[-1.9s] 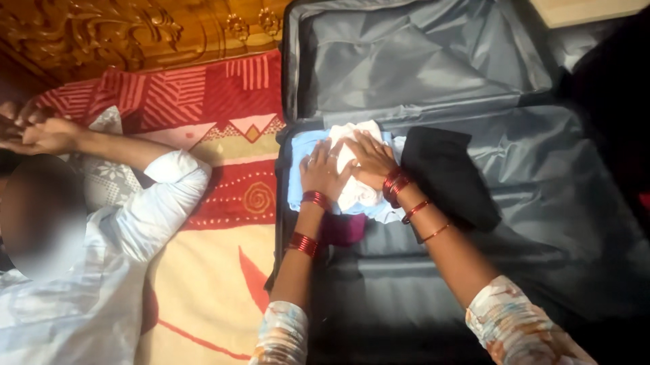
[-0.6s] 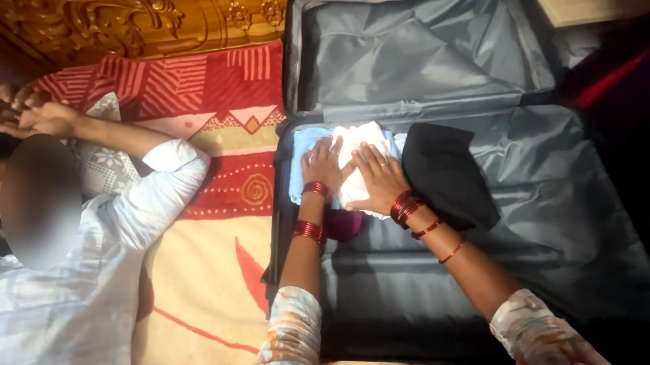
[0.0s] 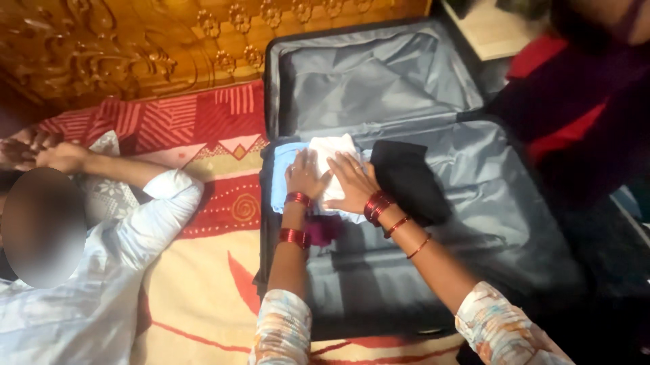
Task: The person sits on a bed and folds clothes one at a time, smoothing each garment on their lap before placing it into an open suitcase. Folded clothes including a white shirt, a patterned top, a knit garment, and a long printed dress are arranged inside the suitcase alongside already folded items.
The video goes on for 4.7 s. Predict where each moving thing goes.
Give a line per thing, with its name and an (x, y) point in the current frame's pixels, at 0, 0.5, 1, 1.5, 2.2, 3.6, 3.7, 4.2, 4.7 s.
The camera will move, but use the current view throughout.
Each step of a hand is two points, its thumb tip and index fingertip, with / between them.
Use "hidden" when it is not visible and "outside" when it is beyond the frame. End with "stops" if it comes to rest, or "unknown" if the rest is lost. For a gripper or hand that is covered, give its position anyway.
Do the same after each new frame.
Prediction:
left hand: (336, 168)/(314, 143) (398, 254)/(389, 215) outside outside outside outside outside outside outside
right hand: (326, 206)/(330, 158) (389, 301)/(394, 232) outside outside outside outside outside outside outside

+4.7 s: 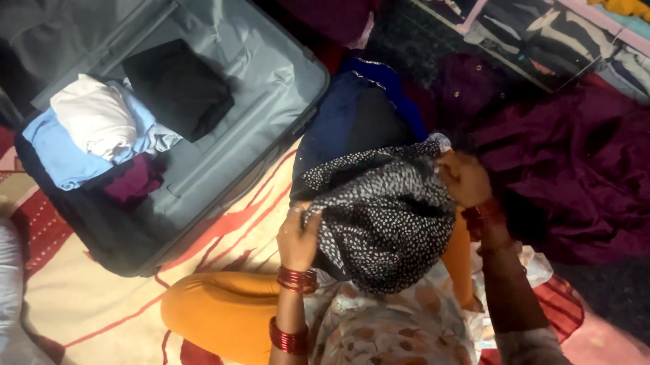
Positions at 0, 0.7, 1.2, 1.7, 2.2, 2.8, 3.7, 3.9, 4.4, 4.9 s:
black garment with white dotted print: (378, 213) (372, 207) (372, 202) (392, 158) (377, 165) (374, 121) (374, 101) (361, 146) (345, 115) (331, 154)
left hand: (316, 212)/(310, 208) (341, 220)/(324, 198) (376, 268)/(386, 250) (331, 251)/(333, 239) (252, 273)/(220, 263) (218, 169)/(184, 165) (110, 161)/(92, 168) (79, 186)/(71, 190) (237, 82)/(233, 88) (338, 120)/(330, 113)
right hand: (438, 170)/(438, 161) (394, 182)/(382, 170) (419, 116)/(419, 117) (499, 49)/(499, 50) (572, 30)/(581, 22) outside (611, 29)/(605, 38) (608, 42)/(601, 55) (431, 36)/(439, 30) (341, 122)/(337, 96)

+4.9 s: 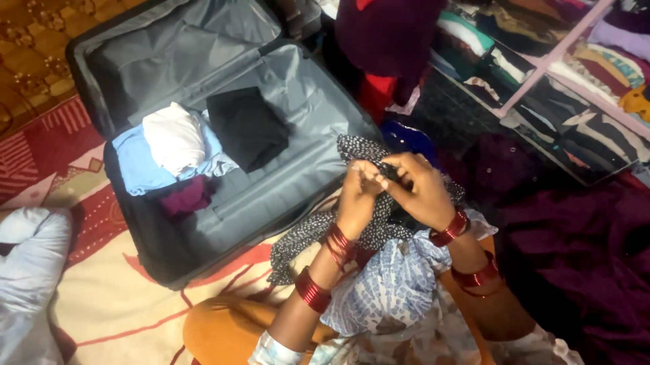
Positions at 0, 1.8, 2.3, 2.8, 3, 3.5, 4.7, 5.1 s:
black garment with white dotted print: (374, 208) hidden (398, 222) (397, 248) (393, 244) (391, 240) (401, 235) (397, 247)

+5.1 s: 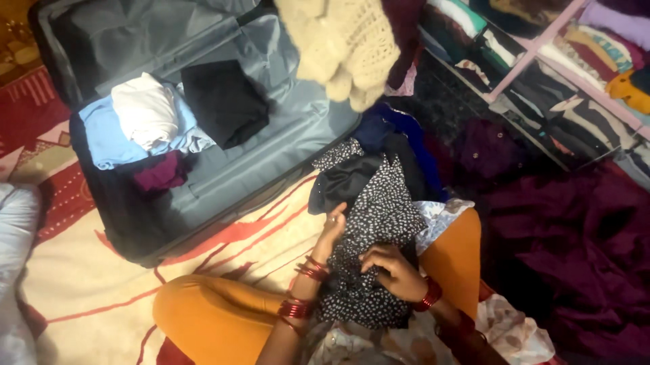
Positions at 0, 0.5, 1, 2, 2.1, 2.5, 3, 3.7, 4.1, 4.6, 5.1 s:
black garment with white dotted print: (374, 228) (379, 250) (368, 242) (366, 228) (366, 228) (368, 227) (371, 235) (370, 221) (366, 205) (354, 199) (357, 200)
beige knit garment: (340, 46) (340, 46) (291, 220) (253, 246) stops
left hand: (341, 219)/(348, 203) (357, 250)/(354, 239) (253, 241)/(276, 231) (332, 288)/(322, 272) (331, 288)/(327, 271) (321, 294)/(327, 267) (331, 300)/(350, 277) (343, 203)/(330, 197) (331, 181)/(317, 178) (360, 254)/(354, 219) (369, 260)/(358, 249)
right hand: (380, 274)/(367, 270) (382, 276)/(371, 267) (377, 270)/(370, 260) (374, 330)/(366, 288) (375, 326)/(367, 287) (395, 305)/(369, 286) (400, 299)/(387, 277) (369, 195)/(366, 198) (361, 162)/(359, 159) (370, 243)/(361, 210) (354, 236)/(340, 214)

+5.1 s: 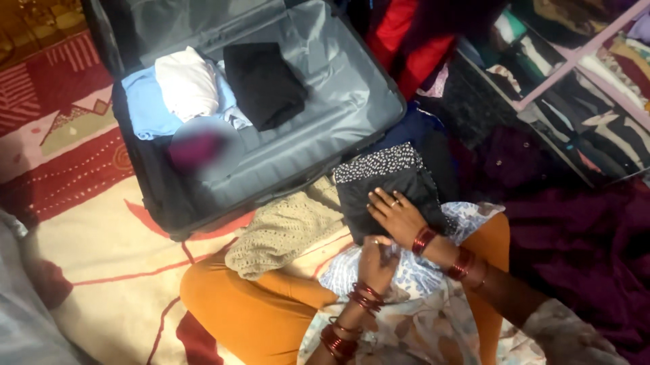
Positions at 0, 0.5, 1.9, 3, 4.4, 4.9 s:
black garment with white dotted print: (388, 193) (377, 204) (370, 224) (245, 71) (253, 96) (235, 80)
left hand: (395, 253)/(386, 241) (353, 213)/(371, 197) (322, 208)/(336, 205) (231, 71)/(205, 55) (241, 92)/(226, 72) (263, 138)/(260, 120)
right hand: (382, 228)/(369, 205) (376, 238)/(364, 203) (393, 211)/(386, 204) (259, 50)/(256, 57) (243, 89)/(231, 69) (290, 100)/(283, 86)

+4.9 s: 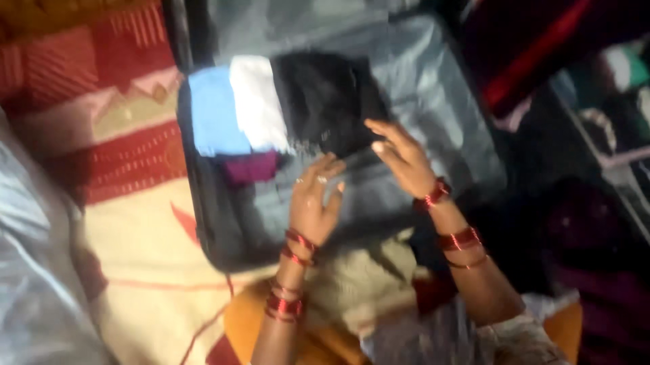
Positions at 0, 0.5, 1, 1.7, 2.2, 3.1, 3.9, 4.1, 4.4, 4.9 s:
beige knit garment: (361, 282) (351, 275) (357, 269) (598, 308) (496, 256) (512, 256) (484, 254) (488, 259) (490, 262) (487, 252)
left hand: (337, 187)/(338, 167) (339, 301)/(312, 276) (327, 287)/(329, 258) (524, 233)/(539, 173) (456, 263)/(439, 237) (440, 313)/(431, 278) (426, 331)/(428, 311) (440, 349)/(414, 304) (424, 350)/(441, 326) (408, 297)/(403, 288)
right hand: (376, 148)/(371, 128) (392, 280)/(395, 260) (383, 274)/(389, 255) outside/(635, 280) (524, 296)/(525, 283) (500, 321)/(521, 300) (509, 277)/(516, 268) (528, 290)/(530, 284) (517, 332)/(526, 308) (520, 305)/(527, 297)

